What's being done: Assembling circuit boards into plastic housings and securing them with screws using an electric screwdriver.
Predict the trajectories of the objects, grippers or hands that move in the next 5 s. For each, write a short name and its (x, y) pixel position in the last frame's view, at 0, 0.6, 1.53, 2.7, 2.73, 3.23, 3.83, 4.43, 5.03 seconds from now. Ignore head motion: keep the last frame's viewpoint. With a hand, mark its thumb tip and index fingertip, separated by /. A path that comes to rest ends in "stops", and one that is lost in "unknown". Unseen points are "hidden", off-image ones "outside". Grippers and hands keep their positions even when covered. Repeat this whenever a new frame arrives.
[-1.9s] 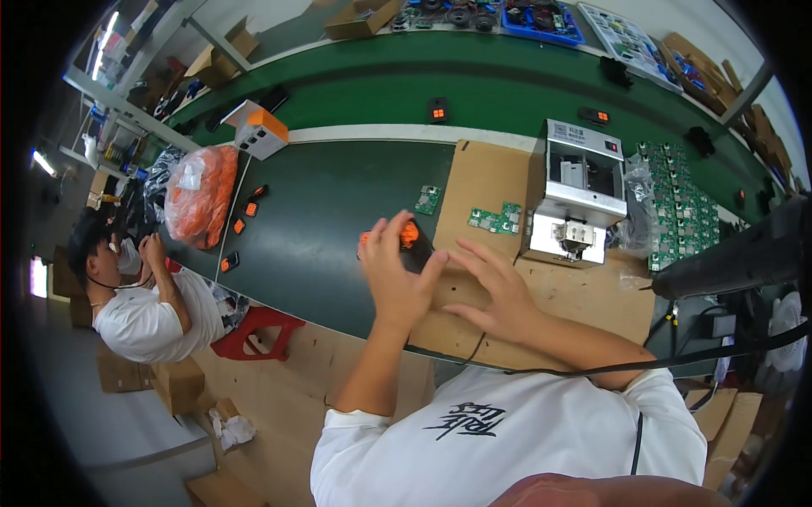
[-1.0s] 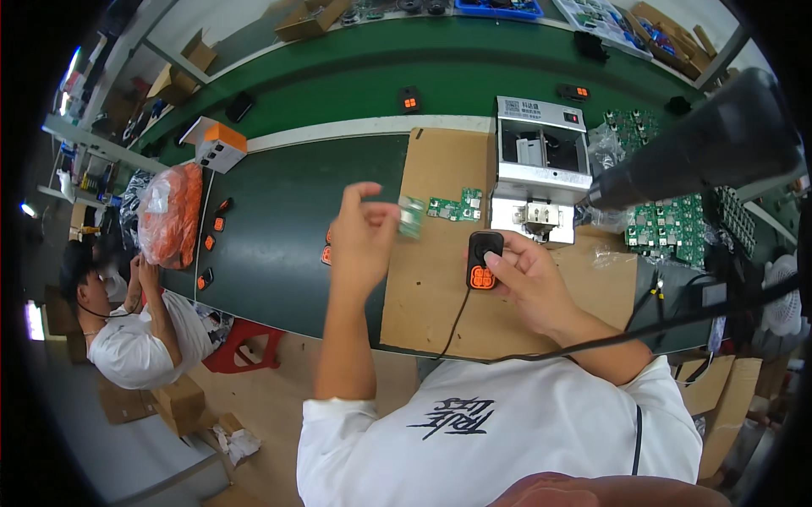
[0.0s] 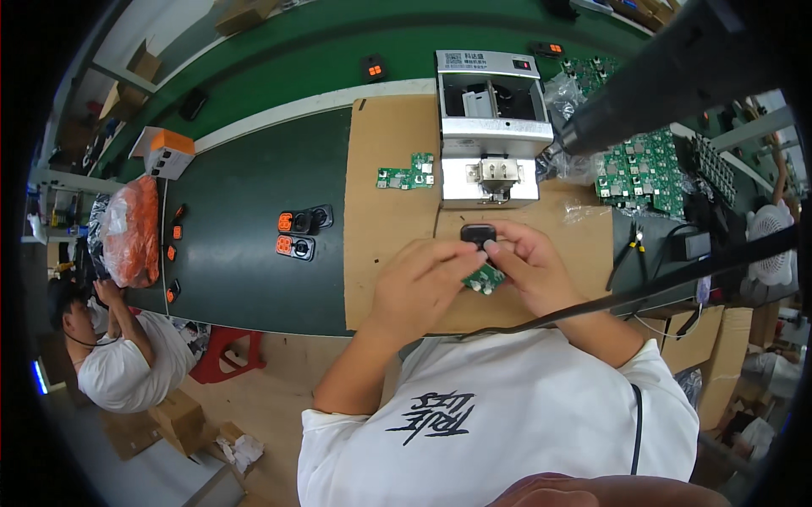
black electric screwdriver: (666, 82) (666, 82) (666, 82) (537, 102) (530, 98) (475, 133) (707, 230) (701, 227) (676, 237)
black and orange plastic housing: (478, 243) (481, 261) (459, 283) (674, 292) (675, 290) (580, 224) (593, 235) stops
small green circuit board: (483, 276) (480, 279) (491, 301) (638, 291) (640, 289) (540, 228) (539, 250) (529, 252) (527, 251)
left hand: (465, 275)/(471, 256) (469, 297)/(471, 278) (487, 318)/(478, 289) (660, 223)/(638, 165) (644, 220)/(619, 174) (548, 168)/(514, 124) (684, 400)/(662, 251) (700, 363)/(661, 248) (663, 363)/(638, 245)
right hand: (489, 247)/(471, 232) (485, 290)/(473, 234) (500, 317)/(492, 282) (629, 269)/(622, 259) (634, 269)/(627, 259) (560, 187)/(524, 205) (573, 206)/(533, 237) (576, 208)/(532, 235) (581, 213)/(540, 232)

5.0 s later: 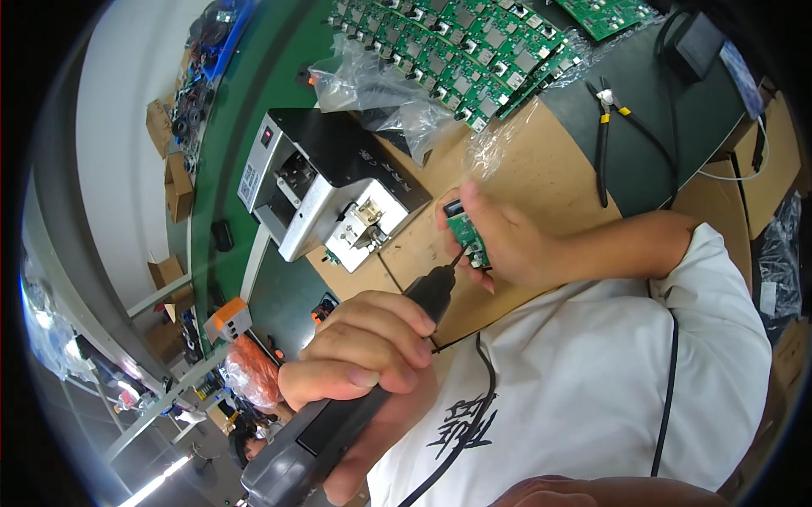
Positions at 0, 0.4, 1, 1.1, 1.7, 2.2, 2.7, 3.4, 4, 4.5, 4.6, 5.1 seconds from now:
black electric screwdriver: (349, 403) (289, 411) (137, 246) stops
black and orange plastic housing: (466, 234) (462, 239) (447, 228) (432, 223) (269, 129) stops
black and orange plastic housing: (327, 306) (327, 306) (327, 306) (327, 306) (324, 313) (365, 322) (390, 302) (378, 296) (396, 315) (384, 346) (384, 349) (394, 357)
small green circuit board: (468, 238) (462, 240) (371, 186) (355, 177) (265, 130) stops
small green circuit board: (340, 248) (340, 248) (340, 248) (340, 248) (340, 248) (340, 248) (343, 246) (399, 310) (426, 316) (414, 325) (415, 329) (425, 341)
left hand: outside/(362, 382) (288, 489)/(330, 399) (372, 302)/(373, 291) (357, 303)/(361, 295) (329, 306)/(305, 291) (311, 306)/(299, 300) (338, 273)/(322, 262) (375, 336)/(364, 336) (415, 336)/(371, 327) (407, 337)/(357, 334) (412, 347)/(363, 339) (404, 360)/(373, 355)
right hand: (470, 176)/(448, 230) (433, 202)/(436, 256) (422, 324)/(362, 275) (414, 316)/(360, 273) (434, 296)/(417, 266) (390, 329)/(342, 290) (393, 304)/(391, 290) (379, 288)/(377, 279) (366, 299)/(399, 294) (400, 360)/(371, 342) (404, 361)/(369, 343) (419, 360)/(372, 352)

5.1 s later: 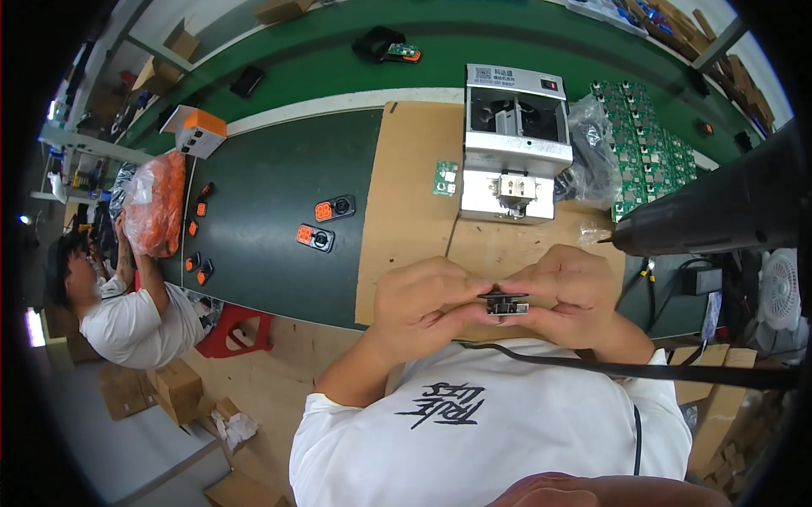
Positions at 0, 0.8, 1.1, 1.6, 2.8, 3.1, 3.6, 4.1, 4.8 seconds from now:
black electric screwdriver: (723, 203) (631, 35) (581, 155) (596, 313) (425, 335) (152, 160) stops
black and orange plastic housing: (505, 299) (537, 248) (535, 246) (503, 265) (458, 280) (450, 265) (344, 107) (406, 46) (406, 46)
black and orange plastic housing: (334, 208) (334, 208) (334, 208) (334, 208) (334, 208) (334, 208) (334, 208) (365, 192) (504, 247)
small green circuit board: (507, 308) (541, 253) (530, 250) (498, 269) (454, 278) (405, 197) (347, 103) (403, 44) (403, 44)
small green circuit board: (445, 177) (445, 177) (445, 177) (445, 177) (445, 177) (445, 177) (445, 177) (445, 177) (453, 253)
left hand: (490, 310)/(485, 284) (671, 137)/(614, 24) (581, 186)/(550, 156) (551, 489)/(618, 291) (467, 442)/(579, 334) (393, 209)/(388, 164) (346, 127)/(337, 127) (380, 217)/(363, 201) (442, 241)/(441, 236)
right hand: (510, 318)/(503, 279) (574, 244)/(559, 231) (597, 222)/(558, 230) (580, 227)/(528, 256) (528, 225)/(489, 275) (480, 286)/(477, 250) (472, 300)/(466, 264) (447, 259)/(440, 241) (509, 220)/(482, 216)

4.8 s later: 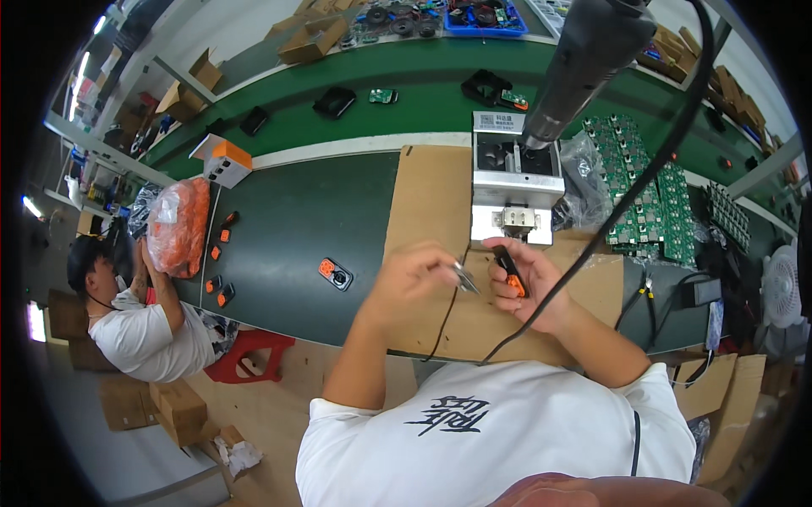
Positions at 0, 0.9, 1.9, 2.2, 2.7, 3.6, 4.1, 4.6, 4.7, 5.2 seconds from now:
black electric screwdriver: (584, 63) (584, 63) (584, 63) (615, 149) (452, 165) (500, 254) (569, 279) (604, 290) (602, 293) (589, 264)
black and orange plastic housing: (509, 271) (503, 287) (533, 272) (568, 281) (564, 290) (509, 291) (499, 293) (489, 297) (488, 297) (480, 297)
small green circuit board: (464, 278) (509, 302) (540, 278) (578, 287) (584, 292) (551, 291) (547, 292) (544, 294) (544, 294) (529, 293)
left hand: (454, 268)/(453, 263) (506, 310)/(483, 280) (540, 259)/(510, 195) (661, 250)/(663, 182) (545, 206)/(532, 177) (482, 333)/(559, 237) (536, 376)/(593, 267) (547, 391)/(596, 290) (531, 392)/(591, 292) (507, 345)/(593, 286)
right hand: (512, 248)/(489, 246) (516, 310)/(506, 275) (545, 275)/(540, 255) (588, 269)/(578, 261) (599, 263)/(572, 271) (563, 253)/(530, 278) (560, 252)/(527, 278) (563, 257)/(523, 282) (564, 258)/(523, 280) (541, 252)/(508, 284)

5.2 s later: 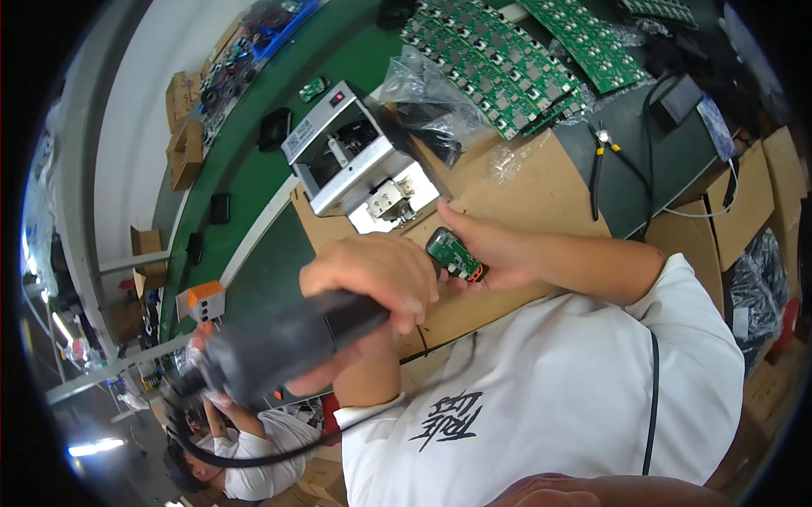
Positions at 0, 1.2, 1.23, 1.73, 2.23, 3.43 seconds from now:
black electric screwdriver: (304, 336) (167, 243) stops
black and orange plastic housing: (455, 255) (264, 166) (264, 166) (264, 166) (264, 166) hidden
large green circuit board panel: (492, 66) (492, 66) (492, 66) (492, 66) (492, 66) (595, 151)
left hand: (307, 422)/(396, 300) (294, 243)/(284, 241) (298, 252)/(286, 249) (339, 328)/(305, 323) (297, 303)/(268, 310) (589, 260)/(635, 211)
right hand: (443, 203)/(432, 257) (478, 208)/(475, 218) (481, 206)/(478, 216) (449, 235)/(449, 246) (571, 135)/(572, 130) (630, 132)/(582, 100)

